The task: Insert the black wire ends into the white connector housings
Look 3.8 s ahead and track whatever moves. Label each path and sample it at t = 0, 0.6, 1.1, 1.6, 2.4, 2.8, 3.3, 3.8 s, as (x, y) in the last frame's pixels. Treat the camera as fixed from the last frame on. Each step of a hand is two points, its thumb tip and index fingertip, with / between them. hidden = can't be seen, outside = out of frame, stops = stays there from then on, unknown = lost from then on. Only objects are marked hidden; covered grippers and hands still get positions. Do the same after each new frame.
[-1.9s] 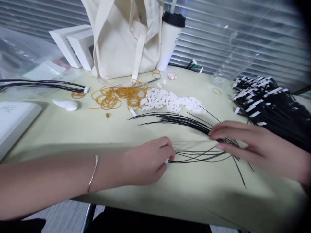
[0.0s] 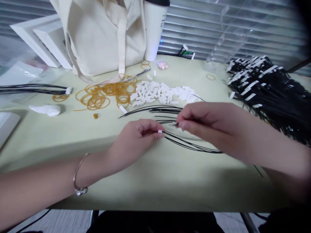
few thin black wires: (187, 125) (172, 137) (170, 128) (171, 129) stops
left hand: (164, 135)/(164, 133) (164, 131)/(163, 126) (166, 132)/(164, 127) (165, 133)/(164, 128) stops
right hand: (176, 123)/(178, 130) (177, 131)/(181, 142) (171, 128)/(176, 136) (173, 129)/(177, 136) (173, 130)/(182, 139) (174, 132)/(182, 140) (173, 129)/(181, 138) (171, 130)/(175, 139)

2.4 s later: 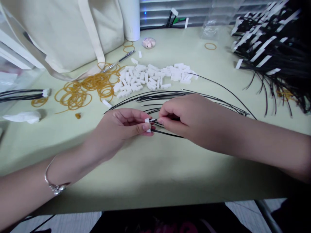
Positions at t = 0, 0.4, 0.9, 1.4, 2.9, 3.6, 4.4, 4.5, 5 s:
white connector housing with black wires: (148, 125) (148, 125) (148, 125) (148, 126) (150, 131) (166, 162) stops
few thin black wires: (159, 120) (159, 121) (159, 120) (158, 121) (167, 121) hidden hidden hidden hidden
left hand: (154, 126)/(151, 121) (153, 126)/(151, 121) (154, 125)/(150, 120) (153, 128)/(151, 121) (155, 134)/(153, 132) (161, 170)/(168, 167) (161, 168)/(168, 163) stops
right hand: (161, 119)/(173, 128) (162, 121)/(173, 129) (160, 118)/(172, 127) (158, 120)/(166, 128) (157, 126)/(159, 133) (151, 115)/(155, 120) (150, 112)/(154, 114) (150, 116)/(153, 118) (148, 110)/(152, 110)

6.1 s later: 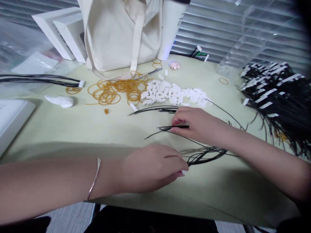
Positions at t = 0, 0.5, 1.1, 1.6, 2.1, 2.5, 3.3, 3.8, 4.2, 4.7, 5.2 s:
white connector housing with black wires: (185, 170) (185, 170) (185, 170) (185, 169) (177, 146) (176, 139) (175, 134) (175, 134) stops
small bunch of black wires: (181, 127) (177, 131) (176, 131) (167, 130) (207, 67) (207, 108) (201, 135) (198, 138) (193, 140) (191, 141) (190, 142)
left hand: (182, 173)/(186, 171) (183, 174)/(186, 171) (184, 174)/(186, 172) (184, 171)/(188, 171) (184, 147)/(180, 143) (183, 136)/(179, 134) (177, 131)/(178, 128) (178, 131)/(179, 129) (179, 132)/(179, 130) (180, 132)/(178, 132) (181, 133)/(176, 133)
right hand: (172, 130)/(175, 128) (171, 126)/(172, 128) (170, 125)/(173, 129) (170, 122)/(168, 125) outside/(187, 23) (212, 109)/(210, 122) (194, 136)/(195, 143) (195, 137)/(193, 142) (189, 139)/(188, 143) (187, 139)/(185, 143) (186, 141)/(185, 146)

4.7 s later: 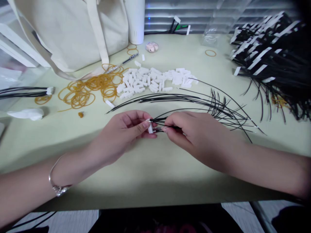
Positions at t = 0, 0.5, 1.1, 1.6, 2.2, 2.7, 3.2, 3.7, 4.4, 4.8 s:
left hand: (155, 122)/(154, 123) (156, 123)/(153, 123) (155, 123)/(152, 124) (155, 124)/(152, 124) (150, 121)/(149, 123) (151, 124)/(151, 126) (151, 122)/(151, 124) (150, 122)/(149, 124) stops
right hand: (167, 128)/(169, 132) (166, 130)/(169, 135) (166, 131)/(168, 134) (163, 132)/(166, 135) (163, 131)/(167, 134) (164, 131)/(166, 135) (164, 130)/(173, 135) (162, 130)/(168, 133) stops

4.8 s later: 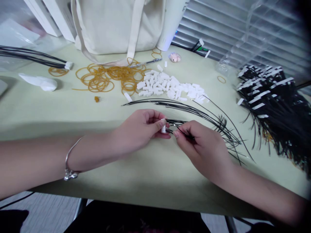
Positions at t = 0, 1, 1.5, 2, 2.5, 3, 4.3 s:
small bunch of black wires: (187, 135) (184, 140) (176, 142) (197, 134) (187, 132) (181, 131) (172, 133)
right hand: (177, 134)/(180, 137) (183, 138)/(179, 137) (176, 139)/(174, 143) (194, 141)/(191, 134) (188, 134)/(185, 133) (185, 136)/(183, 138) (176, 138)/(178, 143)

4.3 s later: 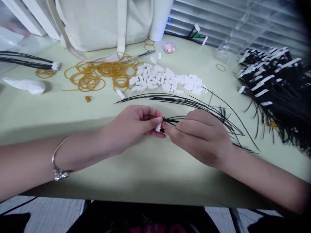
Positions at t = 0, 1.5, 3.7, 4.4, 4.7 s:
empty white connector housing: hidden hidden hidden (192, 88) (170, 90)
right hand: (171, 133)/(174, 138) (194, 84)/(182, 85) (246, 91)/(242, 84) (196, 83)/(186, 88) (171, 84)/(163, 90)

